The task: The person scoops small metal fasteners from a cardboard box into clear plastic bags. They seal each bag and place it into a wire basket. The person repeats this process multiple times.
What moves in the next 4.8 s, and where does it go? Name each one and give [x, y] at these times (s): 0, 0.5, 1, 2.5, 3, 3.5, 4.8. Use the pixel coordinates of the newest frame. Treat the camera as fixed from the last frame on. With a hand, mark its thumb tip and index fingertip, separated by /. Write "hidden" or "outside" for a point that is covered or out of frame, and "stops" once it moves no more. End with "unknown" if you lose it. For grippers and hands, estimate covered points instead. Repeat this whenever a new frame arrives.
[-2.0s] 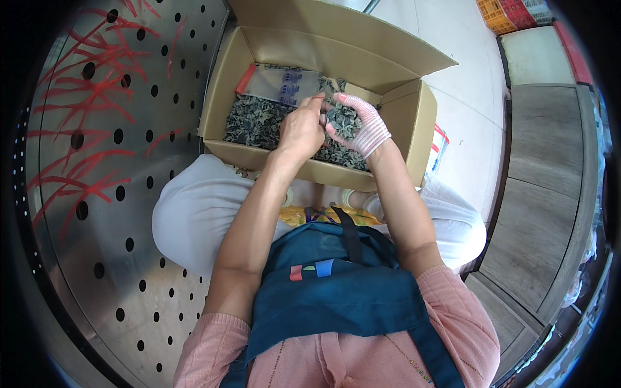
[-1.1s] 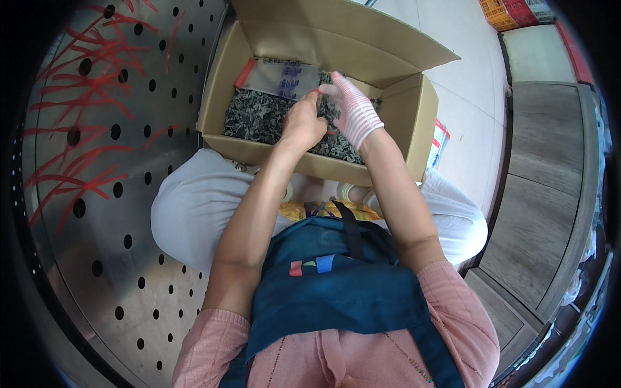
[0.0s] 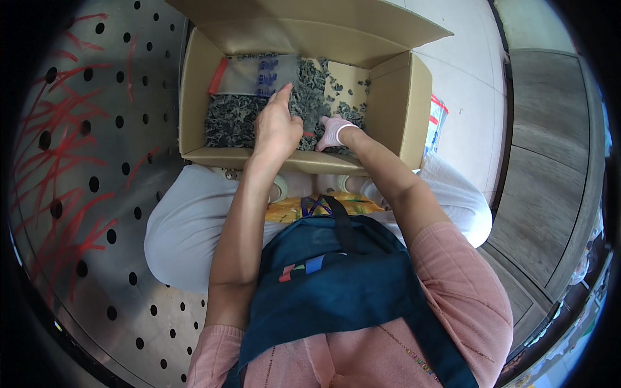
left hand: [291, 117]/[286, 84] [297, 118]/[287, 85] [308, 122]/[296, 87] [305, 124]/[297, 87] [301, 120]/[290, 83] [304, 119]/[292, 79] [303, 125]/[294, 83]
right hand: [322, 149]/[323, 124] [340, 116]/[338, 109] [301, 108]/[304, 94] [323, 148]/[339, 138] [339, 139]/[341, 135] [334, 99]/[331, 89] [318, 68]/[319, 75]

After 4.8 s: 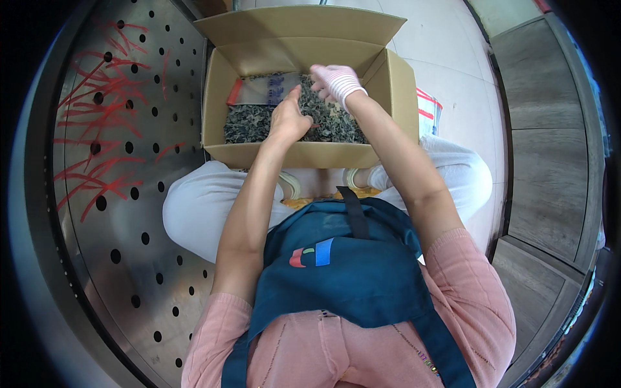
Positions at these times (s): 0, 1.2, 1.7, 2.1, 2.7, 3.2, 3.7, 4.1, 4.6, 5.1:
clear plastic bag with red strip: [314, 109] [305, 87] [298, 102] [301, 103] [301, 111] [296, 113] [293, 112] [298, 109] stops
left hand: [305, 119]/[295, 87] [261, 89]/[285, 46] [269, 96]/[273, 65] [282, 109]/[281, 82] [288, 114]/[285, 89] [283, 119]/[278, 95] [284, 117]/[277, 96] [290, 117]/[282, 92] [298, 120]/[286, 89] [302, 119]/[288, 90]
right hand: [311, 70]/[315, 79] [337, 79]/[309, 77] [344, 83]/[331, 91] [319, 135]/[322, 114] [314, 152]/[323, 131] [329, 150]/[325, 132] [332, 142]/[329, 135] [336, 110]/[337, 105] [309, 88]/[309, 81] [289, 82]/[293, 84]

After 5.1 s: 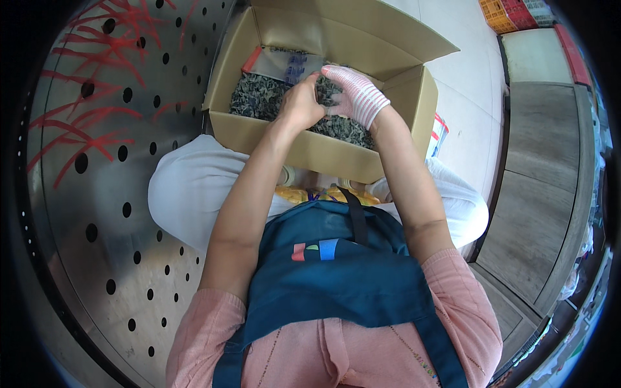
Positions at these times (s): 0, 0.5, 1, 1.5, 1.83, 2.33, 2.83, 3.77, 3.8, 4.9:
right hand: [325, 69]/[323, 70] [321, 174]/[315, 161] [317, 173]/[319, 160] [320, 181]/[320, 179] [318, 181]/[320, 179] [316, 180]/[319, 178] [336, 160]/[338, 162] [337, 133]/[352, 135] [337, 133]/[351, 136] [327, 143]/[337, 131]

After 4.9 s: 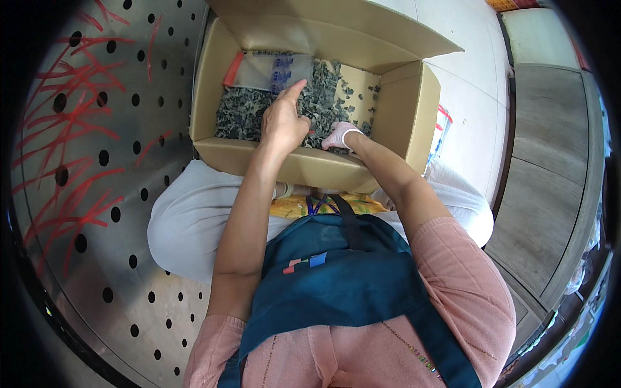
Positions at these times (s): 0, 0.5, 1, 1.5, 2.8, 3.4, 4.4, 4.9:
clear plastic bag with red strip: [315, 107] [314, 105] [317, 108] [325, 112] [317, 109] [309, 106] [304, 100] [301, 103]
left hand: [304, 118]/[300, 84] [303, 117]/[293, 81] [314, 122]/[304, 83] [322, 124]/[310, 83] [308, 118]/[299, 83] [295, 117]/[287, 83] [289, 117]/[286, 83] [285, 119]/[283, 84]
right hand: [325, 148]/[334, 133] [335, 129]/[338, 124] [360, 91]/[348, 85] [321, 95]/[321, 86] [347, 64]/[339, 64] [329, 91]/[338, 79] [305, 88]/[312, 87] [323, 107]/[325, 103]

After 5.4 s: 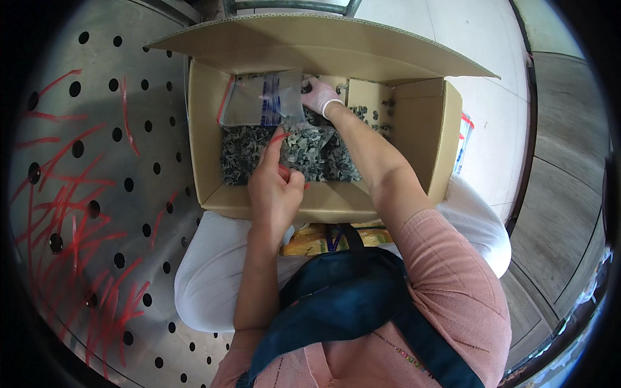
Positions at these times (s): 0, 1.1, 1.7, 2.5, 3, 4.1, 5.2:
clear plastic bag with red strip: [306, 151] [317, 155] [326, 160] [326, 161] [321, 157] stops
left hand: [290, 172]/[282, 132] [302, 172]/[292, 131] [313, 174]/[311, 132] [323, 174]/[309, 131] [319, 177]/[305, 135] [310, 170]/[298, 131] [317, 174]/[302, 129]
right hand: [290, 96]/[309, 82] [344, 119]/[360, 100] [344, 162]/[340, 146] [321, 162]/[322, 139] [353, 115]/[356, 108] [354, 181]/[355, 169] [328, 157]/[321, 138]

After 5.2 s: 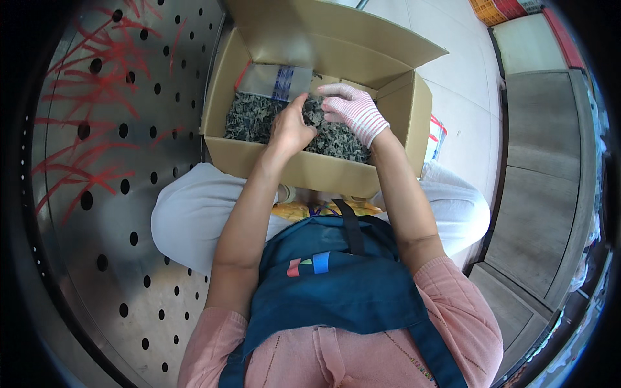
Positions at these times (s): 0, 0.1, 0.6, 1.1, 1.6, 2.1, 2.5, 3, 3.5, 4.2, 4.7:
clear plastic bag with red strip: [313, 115] [316, 115] [343, 97] [353, 64] [338, 65] [330, 114] [327, 122] [332, 127] [327, 126] [340, 137] [337, 140]
left hand: [310, 130]/[302, 95] [312, 132]/[305, 97] [339, 104]/[342, 65] [340, 26]/outside [359, 82]/[340, 44] [340, 148]/[324, 96] [333, 148]/[325, 95] [325, 119]/[325, 94] [308, 97]/[319, 91] [364, 91]/[365, 86] [357, 89]/[357, 86]
right hand: [323, 102]/[318, 93] [324, 102]/[319, 92] [360, 89]/[343, 92] [383, 92]/[354, 70] [372, 105]/[350, 72] [332, 149]/[334, 108] [342, 146]/[338, 108] [360, 121]/[346, 103] [356, 104]/[345, 93] [352, 101]/[351, 85] [346, 105]/[345, 88]

